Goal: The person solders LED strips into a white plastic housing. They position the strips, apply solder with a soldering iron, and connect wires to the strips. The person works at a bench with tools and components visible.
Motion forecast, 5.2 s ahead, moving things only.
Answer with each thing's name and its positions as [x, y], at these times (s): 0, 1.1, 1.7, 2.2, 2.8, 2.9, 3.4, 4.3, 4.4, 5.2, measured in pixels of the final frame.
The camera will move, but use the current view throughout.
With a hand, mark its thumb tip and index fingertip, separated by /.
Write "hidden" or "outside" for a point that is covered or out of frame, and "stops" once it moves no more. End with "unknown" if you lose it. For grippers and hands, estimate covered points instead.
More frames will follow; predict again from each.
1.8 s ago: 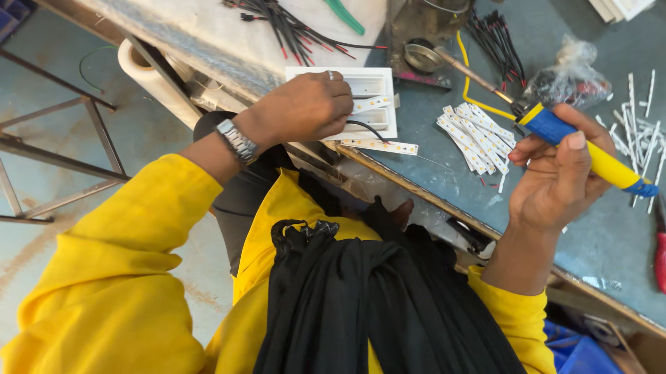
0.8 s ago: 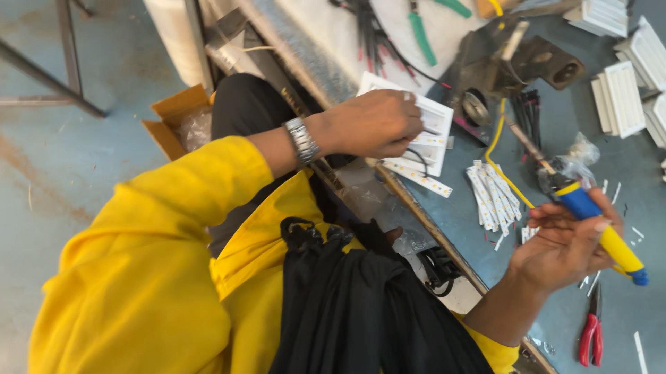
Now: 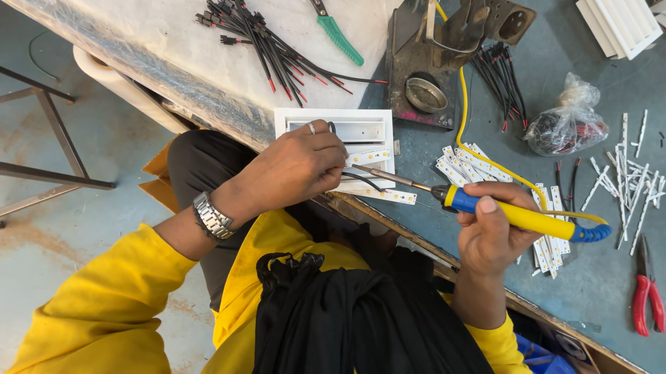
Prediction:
yellow and blue soldering iron: [470, 202] [465, 196] [456, 203] [465, 202] [448, 196] [447, 196] [453, 197] [454, 197] [452, 198] [443, 196]
left hand: [338, 169]/[337, 163] [337, 171]/[337, 165] [337, 182]/[335, 176] [334, 181]/[332, 176] [331, 178]/[328, 174] [332, 178]/[329, 174] [336, 178]/[336, 170] stops
right hand: [490, 200]/[488, 194] [483, 187]/[473, 186] [470, 194]/[461, 190] [481, 195]/[470, 191] [461, 187]/[453, 183] [460, 187]/[453, 184] [470, 187]/[459, 184] [470, 189]/[460, 187] [468, 190]/[458, 189] [458, 188]/[450, 186]

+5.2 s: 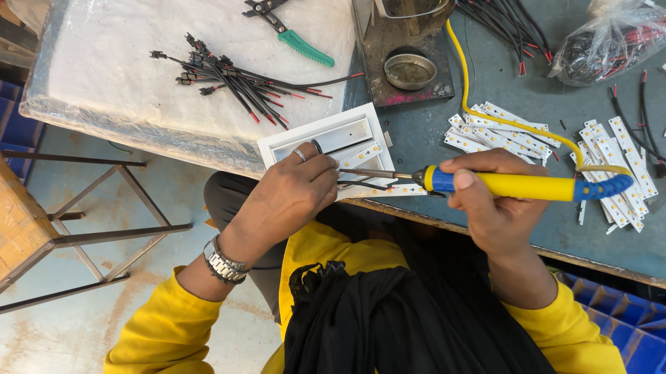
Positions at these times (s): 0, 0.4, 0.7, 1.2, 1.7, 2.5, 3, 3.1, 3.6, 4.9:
yellow and blue soldering iron: [450, 182] [452, 180] [514, 143] [432, 138] [397, 171] [469, 156] [413, 143] [407, 146] [386, 138] [393, 126]
white LED strip: [359, 157] [358, 157] [357, 160] [358, 169] [311, 170] [364, 177] [359, 178] [359, 180] [350, 178] [353, 165]
short black wire lead: [317, 145] [317, 145] [312, 146] [306, 179] [318, 180] [339, 181] hidden hidden hidden hidden
left hand: [334, 190]/[332, 180] [334, 190]/[330, 180] [332, 187]/[328, 179] [333, 187]/[332, 183] [303, 164]/[311, 160] [346, 186]/[337, 180] [341, 188]/[336, 185] [339, 189]/[334, 185] [331, 183]/[323, 182] [338, 173]/[328, 173]
right hand: [463, 170]/[456, 168] [469, 171]/[462, 167] [525, 177]/[527, 141] [394, 179]/[414, 163] [357, 209]/[377, 192] [395, 191]/[444, 178] [376, 182]/[394, 158] [375, 183]/[391, 162] [370, 181]/[372, 159] [368, 169]/[379, 141]

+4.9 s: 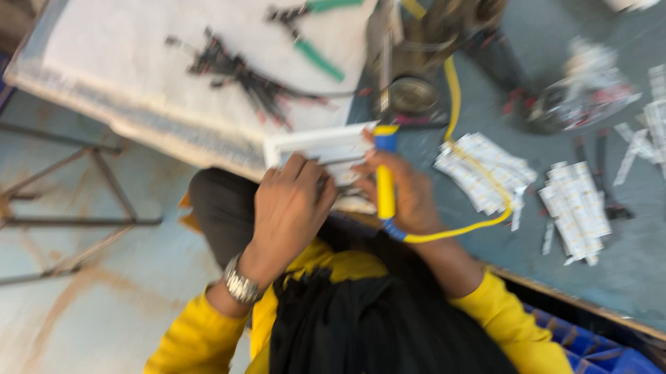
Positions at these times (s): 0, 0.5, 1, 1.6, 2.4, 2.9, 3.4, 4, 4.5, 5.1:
yellow and blue soldering iron: [386, 143] [375, 145] [372, 145] [375, 146] [382, 153] [397, 139] [395, 142] [403, 139] stops
left hand: [330, 181]/[320, 180] [326, 182]/[320, 178] [321, 187]/[324, 174] [324, 188]/[324, 178] [328, 194]/[324, 189] [335, 180]/[332, 175] [338, 177]/[336, 172] [340, 178]/[337, 174] stops
right hand: [358, 181]/[372, 156] [356, 181]/[361, 155] [355, 183]/[360, 154] [356, 184]/[362, 155] [358, 191]/[370, 163] [365, 178]/[382, 150] [366, 180]/[379, 153] [367, 180]/[388, 151] stops

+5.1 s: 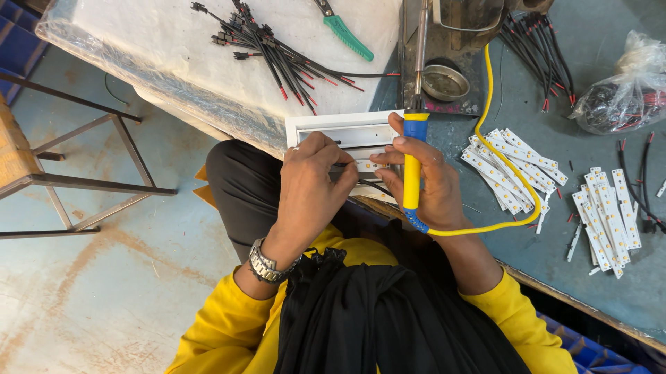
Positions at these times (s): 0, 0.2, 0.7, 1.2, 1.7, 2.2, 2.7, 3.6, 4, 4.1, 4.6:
yellow and blue soldering iron: [415, 130] [418, 132] [421, 139] [424, 140] [423, 144] [550, 202] [519, 228] [524, 226] [485, 225] [478, 223] [467, 217]
white LED strip: [365, 165] [368, 166] [374, 170] [376, 174] [376, 176] [373, 169] [377, 163] [379, 169] stops
short black wire lead: [336, 169] [338, 170] [343, 173] [344, 179] [346, 179] [342, 174] [345, 172] [349, 178] stops
left hand: [352, 167]/[346, 164] [353, 167]/[348, 163] [358, 172]/[353, 168] [361, 176]/[355, 174] [361, 178]/[355, 177] [355, 171]/[350, 170] [361, 165]/[357, 164] [362, 173]/[354, 170] stops
right hand: [379, 170]/[399, 142] [381, 171]/[403, 144] [388, 177]/[407, 153] [389, 179]/[409, 153] [388, 182]/[409, 157] [574, 237]/[580, 197] [547, 238]/[545, 228] [550, 235]/[551, 218] [505, 230]/[497, 213] [493, 226]/[491, 213] [478, 218]/[470, 204]

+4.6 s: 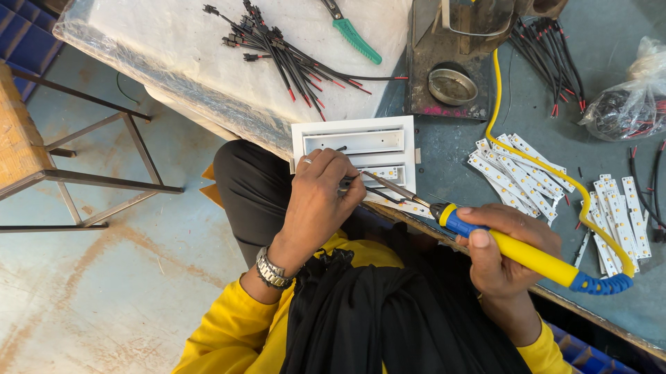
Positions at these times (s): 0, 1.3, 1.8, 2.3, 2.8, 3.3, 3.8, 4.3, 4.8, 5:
yellow and blue soldering iron: [466, 224] [602, 274] [589, 272] [608, 277] [522, 238] [482, 221] [475, 218] [471, 215] stops
white LED strip: [377, 175] [361, 180] [358, 184] [359, 184] [378, 179] [371, 177] [378, 176] stops
short black wire lead: [347, 182] [326, 189] [323, 190] [325, 191] [347, 187] [339, 181] stops
left hand: [356, 178]/[350, 175] [341, 184]/[334, 183] [337, 186]/[330, 188] [341, 186]/[334, 188] [362, 180]/[352, 182] [353, 177]/[348, 162] [358, 177]/[352, 168] stops
right hand: [477, 226]/[470, 211] [624, 269]/[620, 266] [606, 262]/[601, 261] [642, 274]/[629, 271] [544, 242]/[543, 226] [488, 224]/[492, 213] [474, 218]/[481, 206] [475, 214]/[480, 205] [478, 213]/[482, 205] [470, 212]/[476, 203]

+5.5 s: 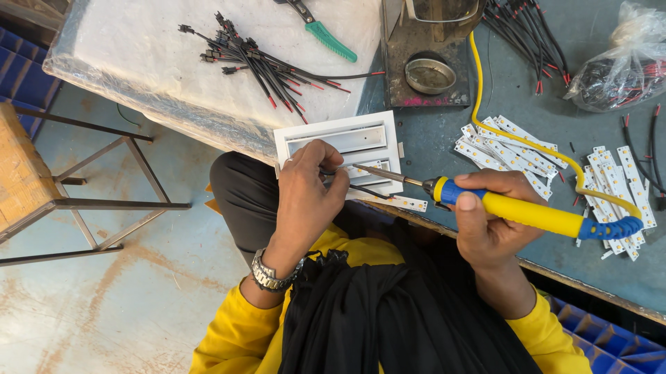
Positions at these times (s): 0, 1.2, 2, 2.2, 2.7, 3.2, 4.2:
yellow and blue soldering iron: [462, 195] [494, 203] [461, 189] [460, 189] [458, 189] [467, 191] [461, 192]
short black wire lead: [328, 172] [319, 183] [323, 186] stops
left hand: [340, 170]/[333, 162] [333, 181]/[330, 175] [333, 182]/[330, 176] [334, 182]/[330, 175] [336, 179]/[328, 176] stops
right hand: [465, 192]/[469, 184] [512, 199]/[506, 190] [470, 182]/[468, 175] [468, 181]/[466, 178] stops

